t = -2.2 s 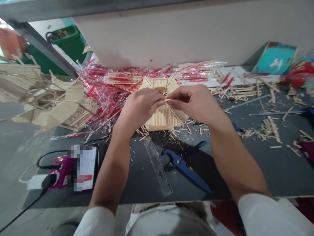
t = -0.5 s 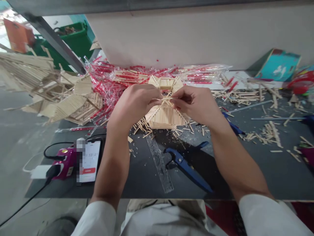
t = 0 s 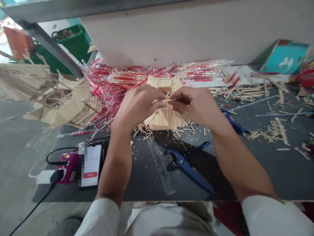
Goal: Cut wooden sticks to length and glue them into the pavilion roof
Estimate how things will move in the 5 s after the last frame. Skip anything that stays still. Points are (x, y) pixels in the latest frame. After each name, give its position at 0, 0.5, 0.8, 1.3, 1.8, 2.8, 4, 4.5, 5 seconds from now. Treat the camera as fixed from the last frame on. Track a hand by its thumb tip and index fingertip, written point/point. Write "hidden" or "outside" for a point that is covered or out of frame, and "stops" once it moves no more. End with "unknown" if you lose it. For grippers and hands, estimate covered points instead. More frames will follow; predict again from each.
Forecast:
right hand: (168, 102)/(170, 103) (172, 101)/(173, 102) (173, 100)/(174, 101) (175, 102)/(175, 102) (173, 97)/(176, 99) (169, 108)/(165, 99) (176, 108)/(167, 96) (166, 112)/(167, 92) (167, 105)/(167, 95)

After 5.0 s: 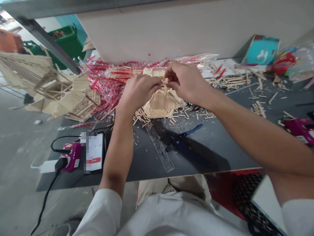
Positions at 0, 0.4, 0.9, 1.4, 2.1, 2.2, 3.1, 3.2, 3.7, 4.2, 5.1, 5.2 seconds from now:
short wooden stick: (164, 83) (164, 84) (164, 84) (163, 84) (164, 85) (164, 85) (166, 81) (166, 79) (167, 110) (168, 126) stops
blue hot glue gun: (194, 108) (194, 108) (194, 108) (194, 108) (194, 108) (194, 108) (215, 104) (216, 104) (221, 104) (219, 96) (194, 109) (195, 109)
left hand: (159, 86)/(162, 87) (159, 86)/(162, 87) (159, 87)/(162, 87) (159, 86)/(162, 87) (161, 87)/(161, 86) (160, 89)/(161, 85) (161, 86)/(161, 86) (161, 84)/(161, 84) (167, 113)/(166, 113) (169, 128)/(169, 127) stops
right hand: (163, 88)/(162, 80) (163, 87)/(161, 80) (167, 86)/(163, 84) (168, 87)/(164, 83) (190, 89)/(184, 83) (202, 90)/(196, 85) unknown

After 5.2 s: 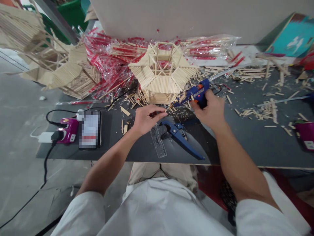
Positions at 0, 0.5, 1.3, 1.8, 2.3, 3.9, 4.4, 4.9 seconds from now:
short wooden stick: (166, 110) (167, 111) (160, 106) (158, 104) (158, 106) (166, 112) (146, 57) (168, 46)
blue hot glue gun: (197, 92) (197, 92) (203, 92) (196, 95) (196, 94) hidden (219, 94) (225, 85)
left hand: (166, 113)/(166, 113) (167, 114)/(166, 114) (163, 108)/(161, 109) (160, 104)/(157, 108) (160, 104)/(157, 108) (166, 114)/(164, 113) (145, 62)/(144, 57) (165, 50)/(168, 50)
right hand: (191, 103)/(196, 99) (193, 102)/(196, 96) (189, 103)/(200, 93) (188, 104)/(193, 96) (190, 104)/(193, 96) unknown

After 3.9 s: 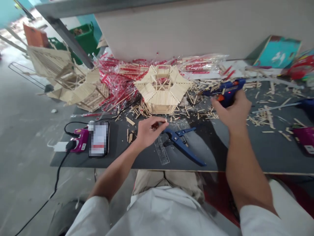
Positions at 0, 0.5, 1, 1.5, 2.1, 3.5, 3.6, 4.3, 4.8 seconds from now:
short wooden stick: (167, 121) (149, 81) (166, 71) (163, 73) (156, 79) (164, 71) (166, 68) (160, 77) (160, 78)
left hand: (167, 123)/(166, 122) (149, 84)/(148, 81) (164, 74)/(166, 74) (164, 73)/(158, 64) (156, 77)/(156, 71) (164, 63)/(150, 74) (159, 58)/(147, 71) (152, 74)/(151, 75) (151, 75)/(150, 76)

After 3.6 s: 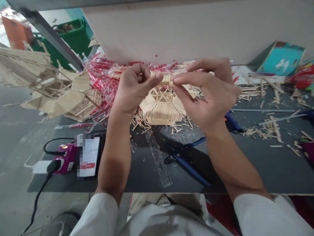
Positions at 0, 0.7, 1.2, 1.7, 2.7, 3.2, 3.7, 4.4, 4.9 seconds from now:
short wooden stick: (171, 83) (162, 89) (161, 90) (161, 91) (165, 91) (164, 92) (165, 92) (165, 92) (170, 94)
left hand: (163, 70)/(146, 82) (152, 84)/(150, 85) (151, 85)/(149, 86) (150, 83)/(147, 84) (160, 99)/(163, 96) (156, 96)/(165, 97) (156, 95)/(164, 97) (164, 93)/(168, 97) (163, 93)/(169, 96)
right hand: (176, 82)/(172, 81) (167, 91)/(164, 94) (166, 95)/(163, 94) (166, 94)/(163, 95) (169, 93)/(162, 91) (170, 94)/(164, 93) (166, 94)/(164, 92) (166, 94)/(163, 88) (175, 99)/(175, 96)

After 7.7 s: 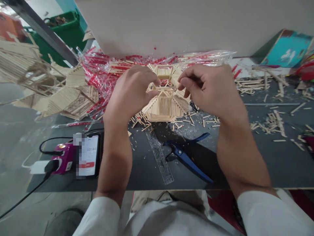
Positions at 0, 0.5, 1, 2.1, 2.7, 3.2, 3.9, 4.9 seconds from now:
short wooden stick: (166, 88) (161, 88) (160, 88) (161, 88) (160, 87) (189, 72) (173, 86) (173, 86)
left hand: (159, 91)/(160, 89) (161, 87)/(162, 88) (162, 85)/(162, 89) (161, 88)/(162, 92) (147, 76)/(153, 76) (159, 84)/(164, 84) (172, 88)/(171, 92) (173, 89)/(171, 90)
right hand: (179, 82)/(176, 87) (162, 92)/(159, 91) (161, 90)/(159, 92) (162, 89)/(159, 92) (161, 90)/(160, 88) (188, 75)/(189, 74) (174, 90)/(174, 90) (175, 90)/(174, 91)

